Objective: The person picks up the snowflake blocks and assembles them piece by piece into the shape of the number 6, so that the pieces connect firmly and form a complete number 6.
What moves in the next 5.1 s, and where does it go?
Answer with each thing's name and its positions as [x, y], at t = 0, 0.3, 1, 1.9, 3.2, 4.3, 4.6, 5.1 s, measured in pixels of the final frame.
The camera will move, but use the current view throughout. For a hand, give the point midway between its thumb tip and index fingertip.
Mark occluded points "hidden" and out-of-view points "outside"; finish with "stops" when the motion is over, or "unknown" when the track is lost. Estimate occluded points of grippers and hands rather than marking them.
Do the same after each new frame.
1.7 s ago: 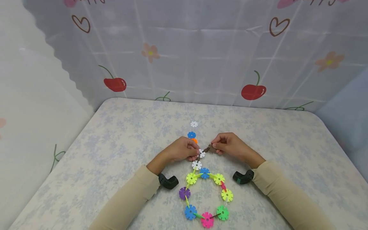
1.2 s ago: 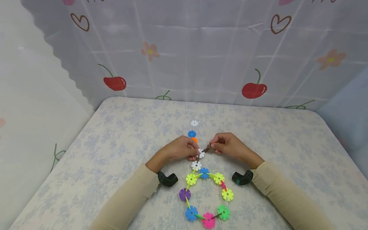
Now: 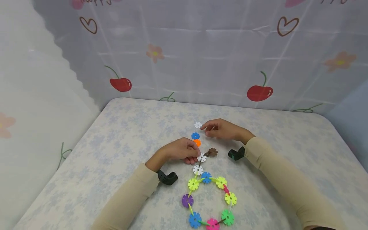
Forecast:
white snowflake block: [198, 125] [198, 125] [201, 127] [217, 138] [219, 153] [216, 153] stops
right hand: [205, 132] [204, 126] [203, 127] [221, 139] [223, 157] [220, 157] [219, 157] [217, 138]

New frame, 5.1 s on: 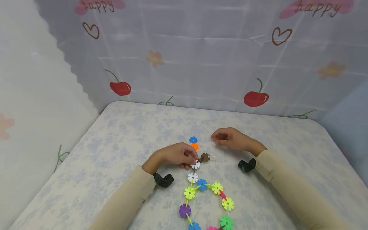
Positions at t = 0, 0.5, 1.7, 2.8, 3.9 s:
blue snowflake block: [193, 140] [193, 140] [203, 142] [219, 149] [217, 159]
right hand: [215, 142] [203, 138] [207, 142] [222, 147] [222, 158]

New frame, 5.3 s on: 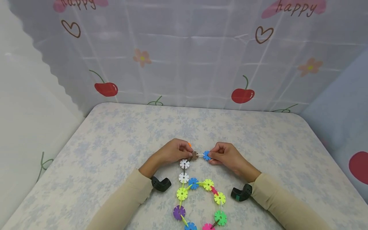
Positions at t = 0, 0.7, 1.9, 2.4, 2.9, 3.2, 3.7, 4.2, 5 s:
orange snowflake block: [189, 144] [189, 144] [189, 144] [189, 144] [189, 144] [187, 147] [188, 147] [205, 147] [212, 157]
left hand: [194, 155] [193, 155] [187, 161] [182, 164] stops
right hand: [212, 155] [211, 155] [214, 145] [203, 138] [191, 143] [191, 146] [189, 147] [207, 145] [216, 158]

